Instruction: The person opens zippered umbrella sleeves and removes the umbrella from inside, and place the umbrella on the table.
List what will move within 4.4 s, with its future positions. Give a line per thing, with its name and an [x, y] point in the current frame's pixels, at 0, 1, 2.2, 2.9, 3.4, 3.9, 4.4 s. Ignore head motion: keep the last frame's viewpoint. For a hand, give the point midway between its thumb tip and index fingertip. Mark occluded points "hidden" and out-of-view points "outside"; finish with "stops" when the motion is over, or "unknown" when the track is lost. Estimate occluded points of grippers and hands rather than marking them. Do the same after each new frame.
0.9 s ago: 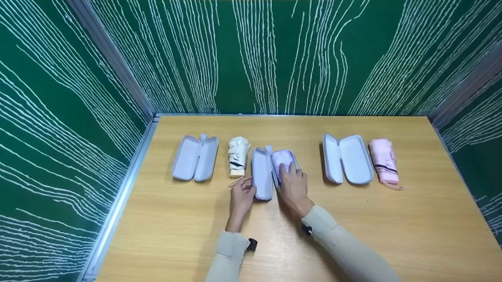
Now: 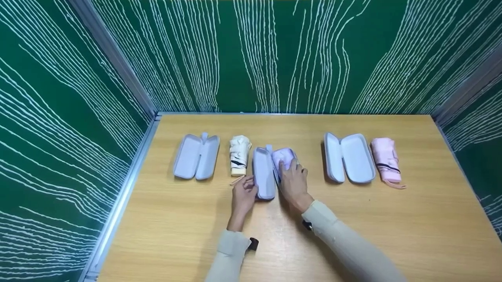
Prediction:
lavender folded umbrella: [285, 162] [286, 162] [296, 156] [303, 155] [304, 155] stops
open gray zippered umbrella case: [274, 172] [274, 171] [269, 168] [267, 162] [267, 159] stops
left hand: [266, 180] [266, 180] [260, 174] [258, 168] [258, 163] [260, 161] [260, 159]
right hand: [293, 167] [293, 169] [303, 160] [310, 158] [309, 157] [311, 159] [314, 159]

